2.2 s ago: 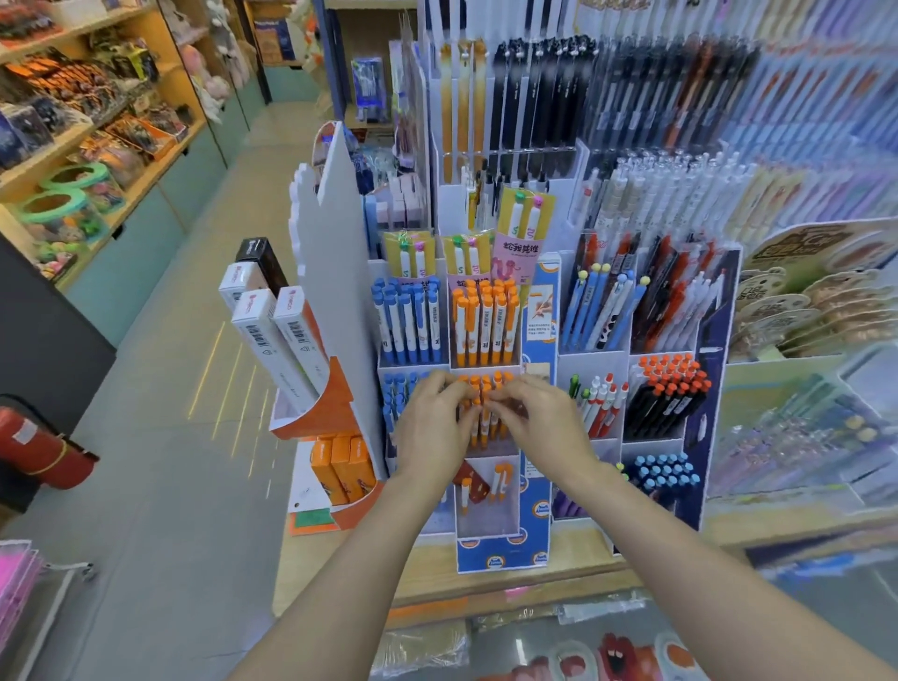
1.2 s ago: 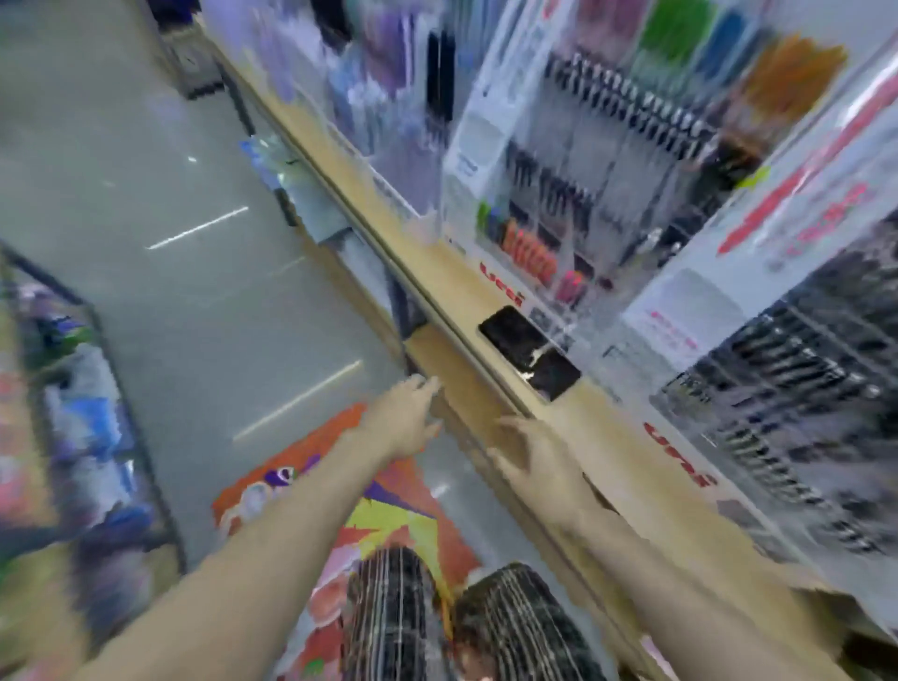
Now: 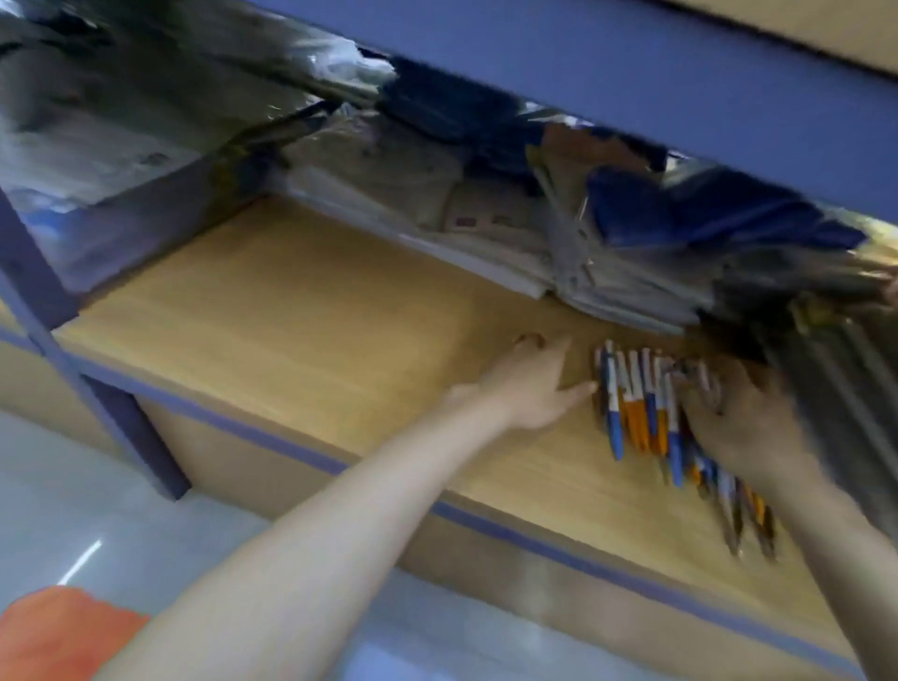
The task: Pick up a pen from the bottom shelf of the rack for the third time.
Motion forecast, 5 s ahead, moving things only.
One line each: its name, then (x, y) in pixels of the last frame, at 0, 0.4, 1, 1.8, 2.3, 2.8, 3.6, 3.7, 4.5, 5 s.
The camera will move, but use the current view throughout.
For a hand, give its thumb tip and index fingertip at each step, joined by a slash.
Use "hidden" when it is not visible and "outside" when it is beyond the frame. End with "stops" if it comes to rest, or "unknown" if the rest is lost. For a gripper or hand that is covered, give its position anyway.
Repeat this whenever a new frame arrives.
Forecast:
bunch of blue and orange pens: (634, 400) (659, 411) (660, 407) (651, 396) (600, 386) (604, 392) (604, 400) (602, 402) (575, 365) (547, 360)
left hand: (591, 379)/(566, 335) (712, 400)/(627, 379) (694, 389)/(619, 345) (689, 412)/(624, 372) (635, 404)/(601, 382) (639, 409)/(601, 372) (644, 416)/(603, 372) (634, 416)/(608, 383) (612, 394)/(581, 323) (587, 381)/(548, 313)
right hand: (673, 381)/(700, 376) (753, 423)/(805, 420) (710, 406)/(724, 408) (717, 398)/(717, 397) (676, 450)/(726, 426) (724, 458)/(738, 456) (713, 375)/(708, 387) (706, 365)/(704, 392) (622, 408)/(632, 389) (658, 366)/(668, 381)

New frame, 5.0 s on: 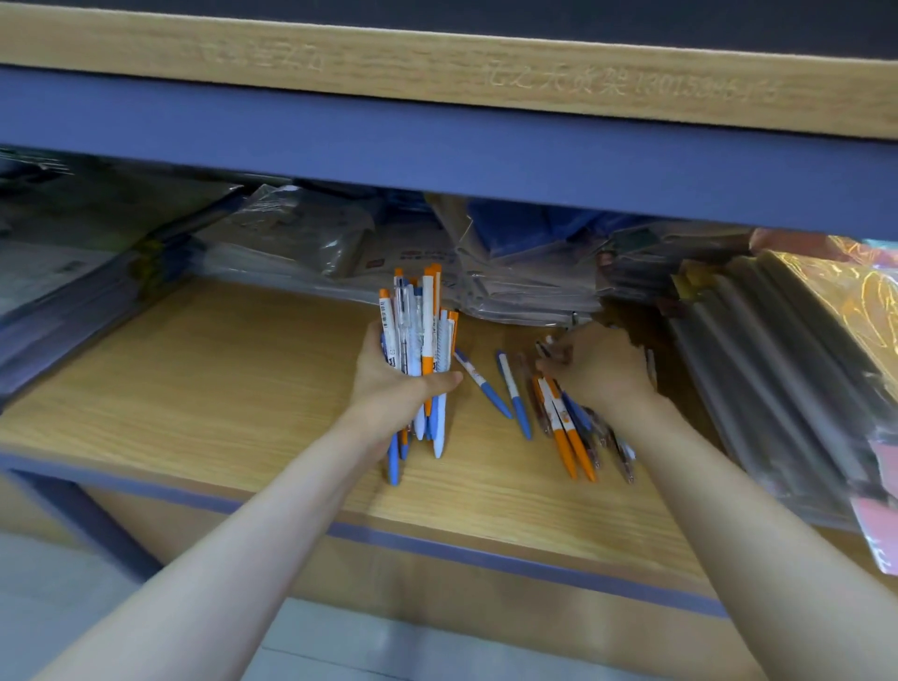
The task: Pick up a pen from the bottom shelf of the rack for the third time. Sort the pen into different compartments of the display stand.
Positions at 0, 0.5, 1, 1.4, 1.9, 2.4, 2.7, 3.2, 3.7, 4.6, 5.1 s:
bunch of blue and orange pens: (418, 368) (401, 366) (393, 366) (385, 361) (290, 380) hidden hidden hidden hidden hidden hidden
blue and white pen: (484, 385) (461, 372) (476, 349) (494, 341) (306, 322) hidden hidden hidden hidden hidden hidden
blue and white pen: (514, 395) (483, 379) (492, 351) (511, 335) (366, 338) hidden hidden hidden hidden hidden hidden
left hand: (461, 380)/(419, 326) (444, 381)/(401, 324) (436, 382)/(394, 323) (427, 381)/(385, 321) (345, 393)/(305, 349) unknown
right hand: (539, 353)/(558, 365) (454, 379)/(495, 369) (491, 371)/(488, 344) (482, 350)/(481, 346) (347, 350)/(335, 369) unknown

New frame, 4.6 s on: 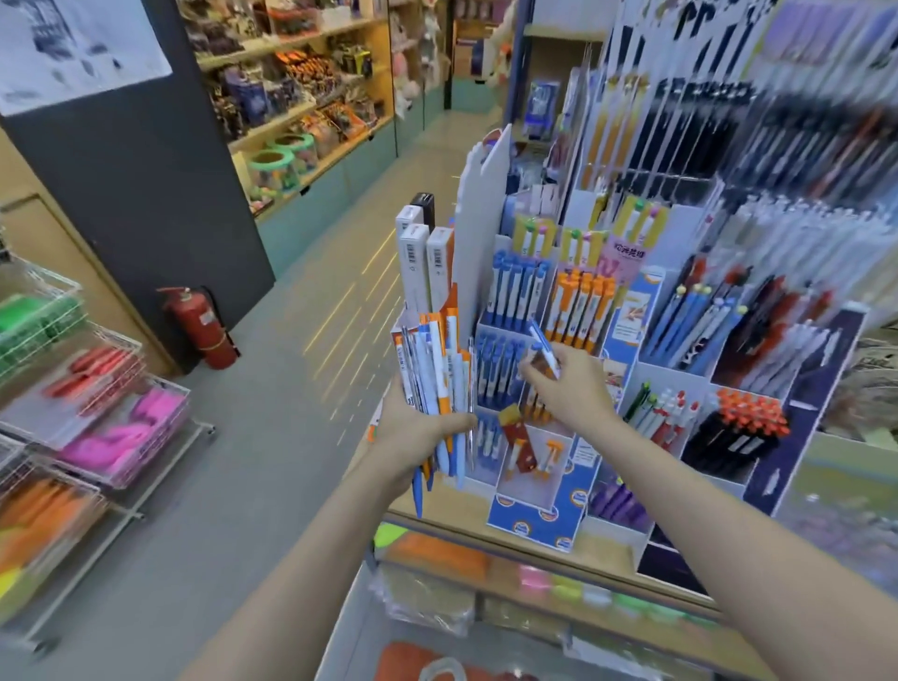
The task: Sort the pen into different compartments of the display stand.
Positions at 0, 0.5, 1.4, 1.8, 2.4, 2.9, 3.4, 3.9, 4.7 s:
bunch of blue and orange pens: (432, 404) (435, 408) (436, 415) (445, 414) (442, 432) (437, 432) (440, 432) (439, 435) (513, 484)
blue and white pen: (547, 354) (531, 369) (564, 325) (552, 346) (516, 380) (518, 382) (512, 380) hidden hidden
left hand: (472, 424)/(443, 383) (468, 427)/(441, 388) (466, 433)/(441, 390) (480, 433)/(451, 389) (475, 449)/(449, 406) (469, 450)/(443, 406) (473, 451)/(448, 407) (474, 456)/(452, 415) (560, 519)/(518, 447)
right hand: (525, 359)/(534, 379) (509, 379)/(523, 398) (553, 327)/(540, 333) (539, 346)/(545, 375) (515, 376)/(521, 377) (507, 382)/(523, 361) (519, 366)/(514, 361) (507, 361)/(500, 355) (567, 385)/(565, 378)

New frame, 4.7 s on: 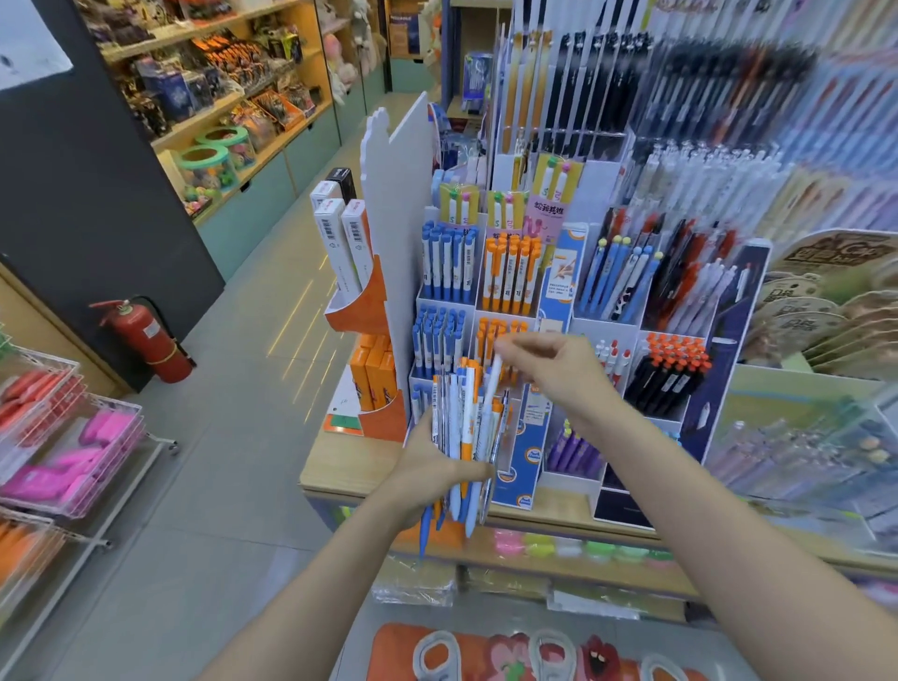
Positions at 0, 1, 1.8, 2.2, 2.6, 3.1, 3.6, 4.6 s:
bunch of blue and orange pens: (459, 447) (449, 393) (458, 387) (447, 398) (443, 386) (439, 386) (443, 386) (434, 394)
orange and white pen: (492, 379) (514, 355) hidden hidden hidden hidden hidden hidden
orange and white pen: (467, 418) (458, 368) (469, 350) (542, 309) (522, 348) (524, 360) (517, 352) hidden
left hand: (503, 473)/(463, 412) (484, 410)/(459, 364) (489, 407)/(472, 355) (480, 409)/(456, 366) (475, 398)/(450, 352) (469, 400)/(446, 355) (472, 401)/(449, 353) (468, 412)/(455, 367)
right hand: (497, 344)/(496, 338) (511, 341)/(521, 333) (462, 311)/(467, 321) (539, 272)/(551, 274) (520, 328)/(534, 329) (518, 349)/(534, 346) (516, 341)/(521, 334) (457, 366)/(450, 342)

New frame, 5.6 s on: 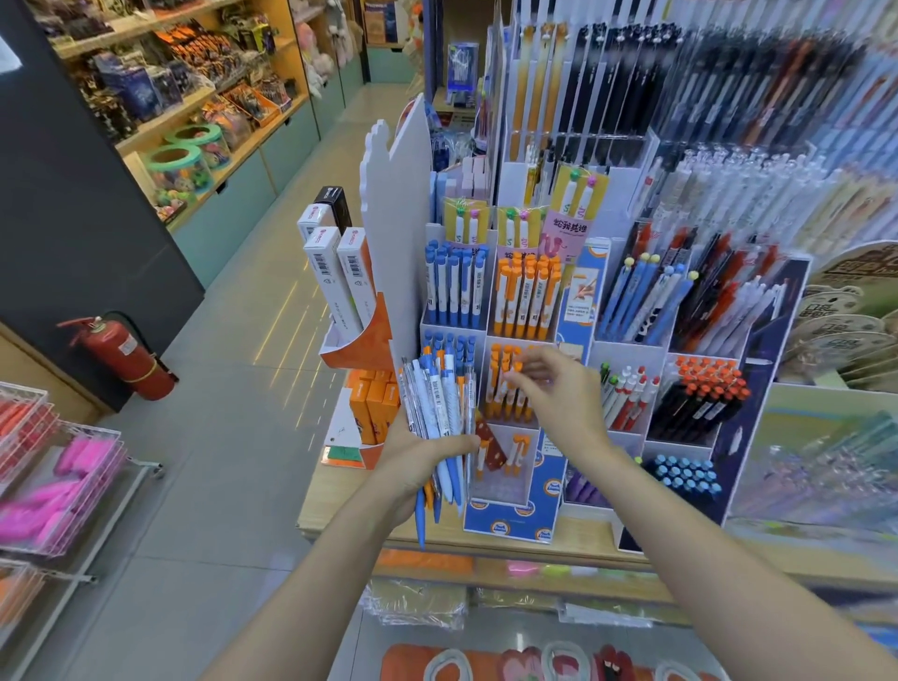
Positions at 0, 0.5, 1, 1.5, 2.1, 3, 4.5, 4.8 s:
bunch of blue and orange pens: (436, 438) (435, 439) (435, 442) (439, 428) (451, 425) (446, 422) (464, 433) (467, 444)
orange and white pen: hidden hidden hidden hidden (477, 376) (526, 383) hidden hidden
orange and white pen: hidden hidden hidden hidden hidden hidden (478, 380) (519, 323)
left hand: (479, 444)/(450, 400) (475, 450)/(447, 404) (473, 455)/(447, 405) (479, 448)/(462, 388) (489, 442)/(473, 389) (486, 431)/(462, 388) (494, 463)/(482, 396) (492, 472)/(482, 407)
right hand: (507, 372)/(514, 362) (492, 380)/(496, 365) (480, 366)/(468, 364) (462, 370)/(468, 375) (477, 347)/(477, 348) (530, 374)/(529, 364) (488, 348)/(485, 350) (547, 269)/(543, 267)

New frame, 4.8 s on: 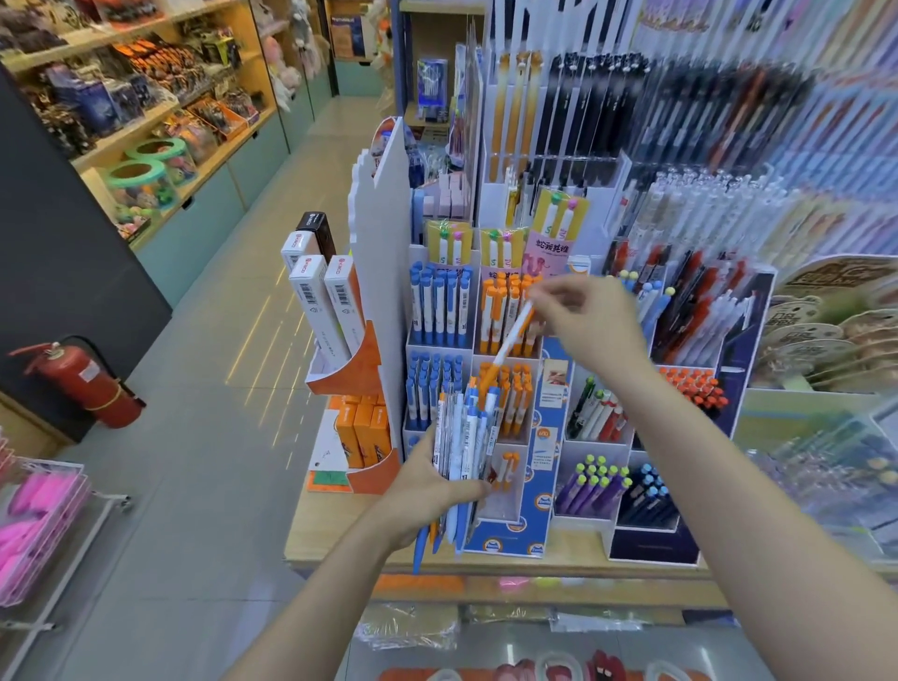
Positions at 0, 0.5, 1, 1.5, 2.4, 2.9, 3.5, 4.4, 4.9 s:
bunch of blue and orange pens: (460, 466) (454, 449) (442, 454) (445, 456) (446, 454) (444, 464) (460, 473) (494, 483) (467, 483)
orange and white pen: (508, 344) (521, 402) (513, 405) (503, 408) hidden hidden hidden hidden hidden
orange and white pen: hidden hidden hidden hidden (544, 374) (525, 403) (515, 414) hidden hidden
orange and white pen: hidden hidden hidden hidden hidden hidden hidden (484, 453) (549, 336)
left hand: (486, 493)/(473, 428) (486, 463)/(461, 407) (476, 467)/(451, 411) (480, 472)/(457, 413) (481, 464)/(458, 413) (479, 473)/(454, 427) (497, 488)/(471, 440) (521, 501)/(491, 416) (493, 503)/(458, 436)
right hand: (534, 291)/(529, 288) (523, 392)/(522, 382) (515, 397)/(513, 386) (503, 394)/(506, 385) (561, 346)/(557, 342) (534, 389)/(530, 382) (516, 403)/(515, 394) (471, 422)/(479, 422) (572, 305)/(562, 296)

